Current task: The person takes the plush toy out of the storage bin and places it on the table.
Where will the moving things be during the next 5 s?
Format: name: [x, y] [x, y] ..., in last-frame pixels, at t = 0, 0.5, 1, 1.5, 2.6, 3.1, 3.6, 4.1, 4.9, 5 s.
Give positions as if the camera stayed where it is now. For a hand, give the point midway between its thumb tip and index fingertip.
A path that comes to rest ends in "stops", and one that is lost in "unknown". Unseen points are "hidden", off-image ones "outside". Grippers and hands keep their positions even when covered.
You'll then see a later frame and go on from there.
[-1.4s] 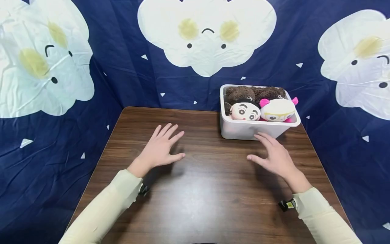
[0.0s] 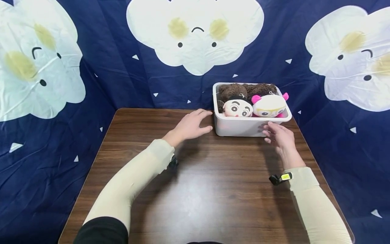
cartoon boy plush with striped shirt and orange shorts: [238, 109] [238, 109] [238, 109] [239, 109] [241, 110] [243, 105] [237, 98] [227, 89] [180, 91] [174, 93]
left hand: [207, 120] [218, 110] [226, 104] [228, 104] [232, 104] [234, 97] [228, 89] [217, 79] [167, 80] [162, 82]

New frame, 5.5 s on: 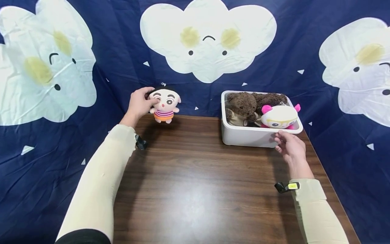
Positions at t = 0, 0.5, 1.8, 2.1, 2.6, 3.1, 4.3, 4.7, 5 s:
cartoon boy plush with striped shirt and orange shorts: [165, 104] [151, 105] [138, 108] stops
left hand: [151, 94] [135, 96] [120, 99] [120, 99] [120, 97] [143, 85] [257, 110] [271, 114] [273, 116]

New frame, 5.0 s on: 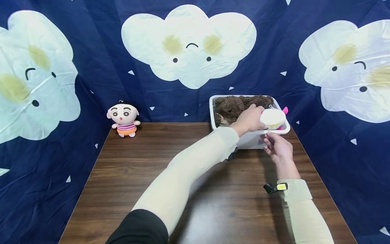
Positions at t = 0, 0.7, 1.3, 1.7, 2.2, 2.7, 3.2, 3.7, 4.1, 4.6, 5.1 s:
pink and white panda plush with yellow glasses: [272, 119] [273, 120] [268, 118] [264, 115] [250, 103] [216, 84] [185, 95] [172, 107] [164, 111] stops
left hand: [260, 118] [260, 119] [258, 113] [254, 108] [237, 92] [202, 72] [170, 82] [156, 96] [149, 101] stops

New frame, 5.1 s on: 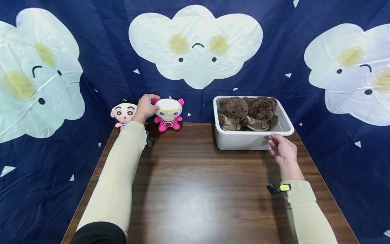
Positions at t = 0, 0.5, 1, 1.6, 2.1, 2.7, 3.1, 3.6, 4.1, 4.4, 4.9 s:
pink and white panda plush with yellow glasses: [168, 114] [169, 116] [171, 119] [174, 124] [169, 122] [168, 119] [169, 118] [169, 118] [171, 114] stops
left hand: [153, 103] [153, 102] [157, 106] [165, 116] [157, 113] [157, 103] [159, 104] [159, 101] [185, 98] [203, 100] [223, 98]

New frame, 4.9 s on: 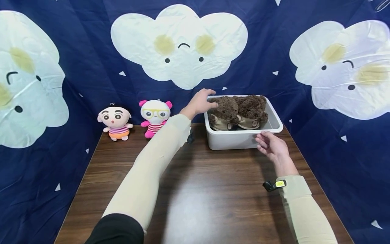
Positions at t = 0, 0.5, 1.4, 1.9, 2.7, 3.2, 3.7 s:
brown teddy bear in beige shirt: [223, 114] [224, 113] [226, 115] [226, 116] [224, 108] [221, 104] [218, 97]
left hand: [212, 98] [220, 102] [219, 106] [218, 114] [217, 93] [215, 85] [206, 72]

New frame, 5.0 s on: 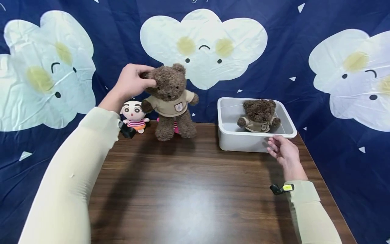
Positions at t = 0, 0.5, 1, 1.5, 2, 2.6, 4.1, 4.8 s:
brown teddy bear in beige shirt: [171, 102] [142, 120] [127, 126] [121, 131] [125, 135] stops
left hand: [150, 77] [121, 95] [104, 104] [96, 109] [102, 114] [107, 113] [197, 98] [234, 101]

